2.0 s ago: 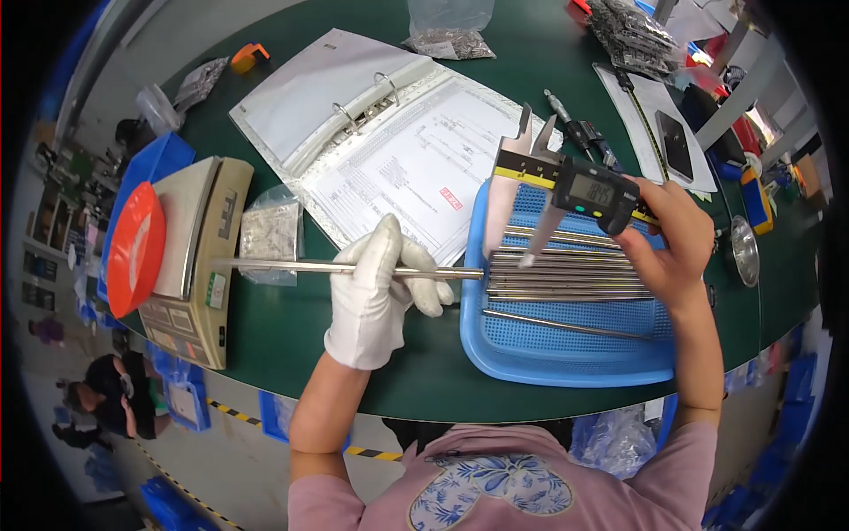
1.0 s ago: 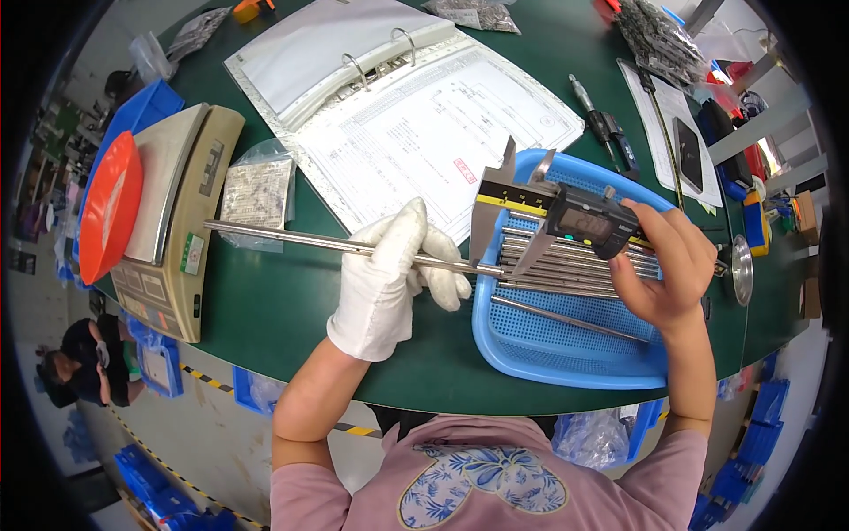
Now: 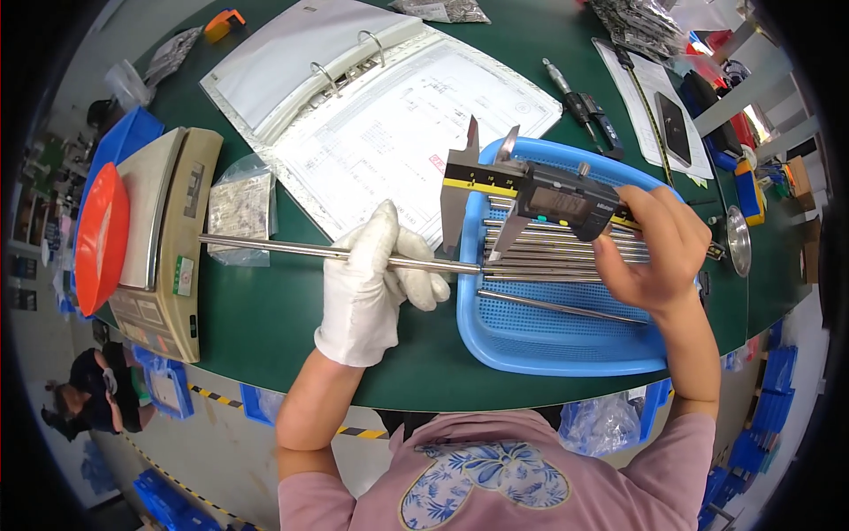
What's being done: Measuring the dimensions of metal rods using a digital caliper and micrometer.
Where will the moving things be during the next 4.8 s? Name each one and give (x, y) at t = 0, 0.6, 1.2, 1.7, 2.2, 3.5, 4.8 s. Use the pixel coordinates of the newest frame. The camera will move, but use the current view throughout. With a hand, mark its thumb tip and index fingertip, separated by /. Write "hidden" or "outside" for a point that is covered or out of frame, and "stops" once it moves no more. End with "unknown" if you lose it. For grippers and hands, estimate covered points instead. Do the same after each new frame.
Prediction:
digital caliper: (564, 200) (552, 205) (540, 207) (535, 209) (715, 98) (645, 94) (671, 121)
steel rod: (340, 254) (335, 255) (345, 255) (341, 258) (549, 232) hidden hidden
steel rod: (561, 308) (561, 308) (561, 308) (561, 308) (561, 308) (561, 308) (586, 262)
left hand: (373, 204)/(420, 265) (372, 205)/(420, 263) (372, 207)/(417, 272) (365, 210)/(412, 272) (615, 212)/(611, 258) (508, 306)/(502, 287) (597, 231)/(597, 254)
right hand: (603, 228)/(621, 194) (594, 231)/(619, 202) (583, 232)/(623, 214) (581, 234)/(617, 212) (716, 139)/(726, 135) (662, 154)/(698, 185) (667, 169)/(706, 178)

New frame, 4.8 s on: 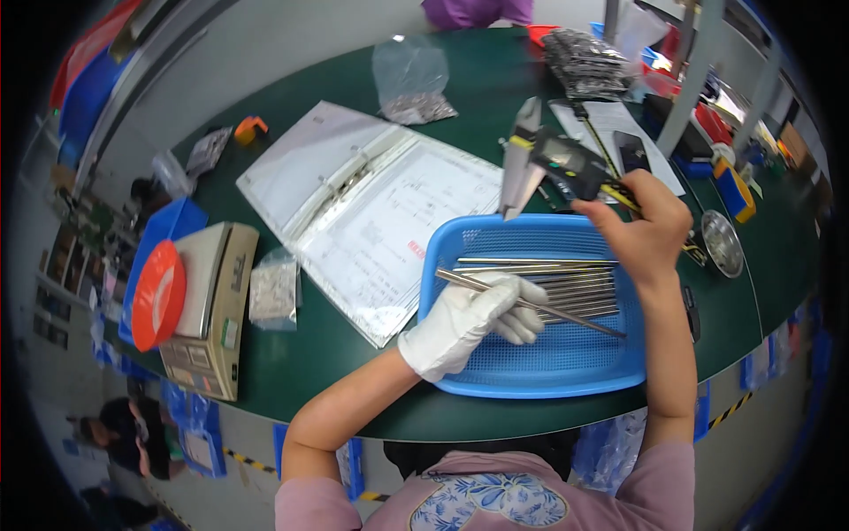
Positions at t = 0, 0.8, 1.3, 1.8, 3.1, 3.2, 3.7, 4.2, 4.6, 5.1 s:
digital caliper: (568, 162) (530, 230) (524, 237) (520, 236) (514, 235) (509, 238) (526, 191) (565, 167) (563, 155) (561, 159)
steel rod: (531, 304) (525, 304) (522, 307) hidden (516, 306) (510, 307) (511, 300) (535, 326) (536, 360) (536, 360)
right hand: (572, 205)/(619, 197) (556, 256)/(551, 184) (560, 262)/(545, 188) (556, 261)/(541, 189) (543, 257)/(558, 227) (540, 259)/(555, 232) (560, 228)/(563, 189) (588, 213)/(595, 179) (575, 183)/(592, 177) (571, 182)/(587, 178)

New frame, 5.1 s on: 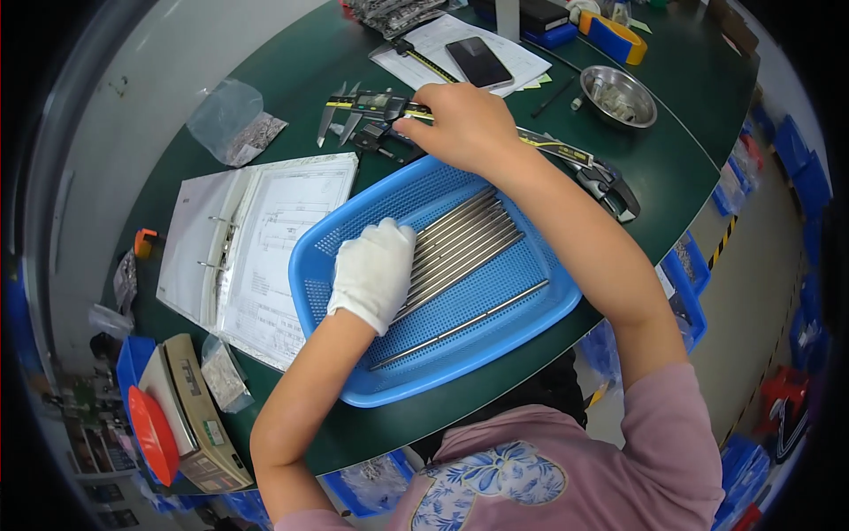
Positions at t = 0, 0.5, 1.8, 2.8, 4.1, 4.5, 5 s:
digital caliper: (382, 109) (380, 110) (395, 62) (341, 215) (348, 227) (347, 229) (353, 157)
steel rod: hidden hidden (333, 249) (359, 286) (359, 296) (366, 296) (378, 287)
bunch of steel rods: (438, 255) (452, 275) (431, 293) stops
left hand: (404, 250)/(394, 246) (444, 320)/(433, 316) (343, 270)/(344, 265) (321, 289)/(372, 271) (324, 290)/(381, 283) (329, 293)/(388, 282) (339, 285)/(389, 280)
right hand: (403, 126)/(424, 110) (401, 130)/(419, 114) (416, 88)/(438, 64) (384, 223)/(338, 172) (377, 239)/(365, 198) (386, 232)/(375, 197) (393, 187)/(376, 146)

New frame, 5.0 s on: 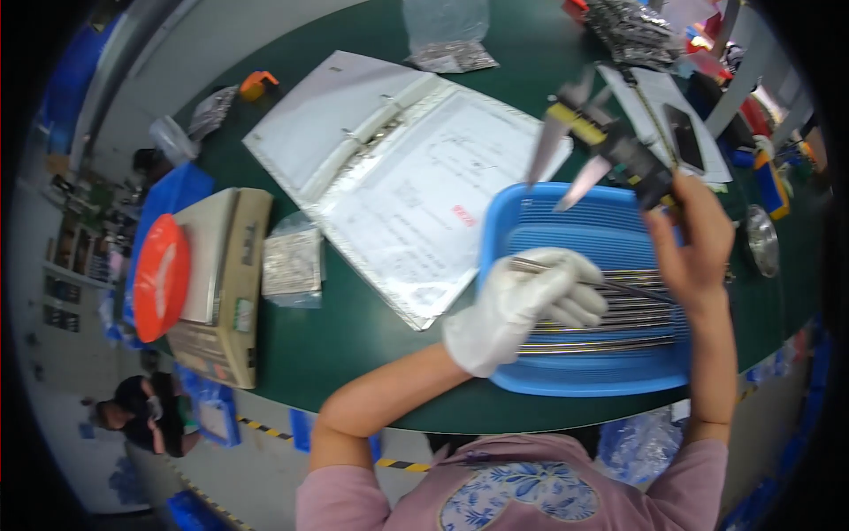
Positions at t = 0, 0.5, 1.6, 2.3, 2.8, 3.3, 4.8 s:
digital caliper: (634, 162) (616, 157) (610, 156) (599, 148) (657, 125) (596, 157) (645, 164)
steel rod: (594, 281) (602, 301) hidden (606, 371) (481, 308) (325, 192) (456, 215)
left hand: (574, 260)/(591, 279) (591, 275)/(604, 309) (592, 297)/(613, 318) (620, 383)/(610, 355) (455, 358)/(441, 358) (359, 197)/(368, 212) (515, 218)/(534, 219)
right hand: (649, 210)/(663, 172) (635, 188)/(645, 172) (629, 186)/(637, 176) (617, 182)/(628, 171) (664, 158)/(668, 157) (627, 201)/(672, 208) (653, 214)/(694, 201)

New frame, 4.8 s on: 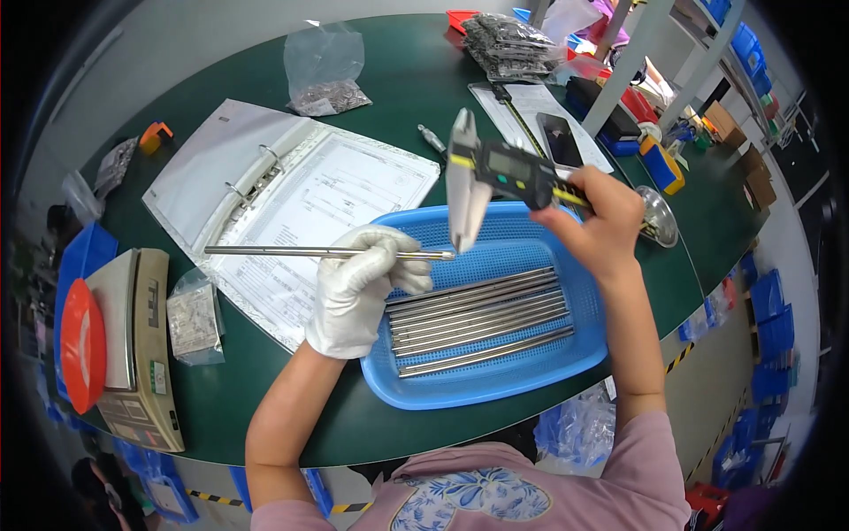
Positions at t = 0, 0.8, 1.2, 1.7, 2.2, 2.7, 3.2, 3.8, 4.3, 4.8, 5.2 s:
digital caliper: (515, 173) (526, 282) (525, 287) (524, 293) (514, 294) (513, 285) (581, 215) (578, 203) (577, 197) (585, 189) (675, 242)
steel rod: (329, 252) (334, 261) (333, 263) (335, 270) (338, 267) (337, 265) (356, 297) (480, 241) (481, 247) stops
left hand: (384, 246)/(406, 245) (400, 257)/(418, 252) (405, 265)/(425, 262) (411, 273)/(436, 270) (406, 272)/(432, 273) (406, 259)/(432, 260) (400, 282)/(419, 277) (464, 229)/(478, 234) (478, 291)/(471, 280) (489, 291)/(465, 281) (484, 290)/(463, 279)
right hand: (527, 218)/(572, 197) (553, 296)/(558, 258) (550, 299)/(557, 260) (548, 304)/(561, 267) (543, 304)/(565, 276) (547, 293)/(564, 263) (586, 250)/(606, 227) (583, 245)/(605, 225) (582, 243)/(601, 227) (588, 233)/(608, 209) (662, 270)/(686, 242)

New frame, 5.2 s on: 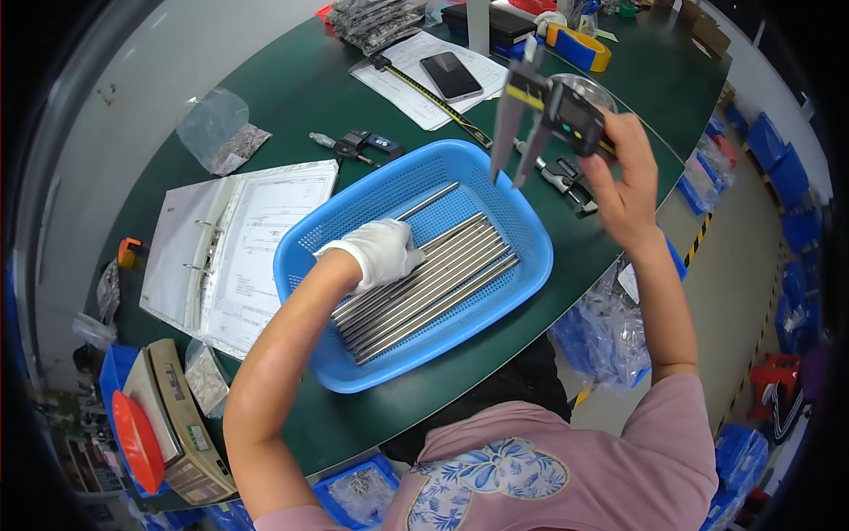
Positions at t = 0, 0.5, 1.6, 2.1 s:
digital caliper: (573, 117) (611, 186) (627, 287) (614, 295)
left hand: (418, 256)/(398, 254) (419, 256)/(401, 253) (490, 280)/(495, 271) (485, 284)/(499, 272)
right hand: (575, 156)/(584, 110) (627, 211)/(645, 182) (645, 303)/(664, 277) (637, 307)/(652, 279)

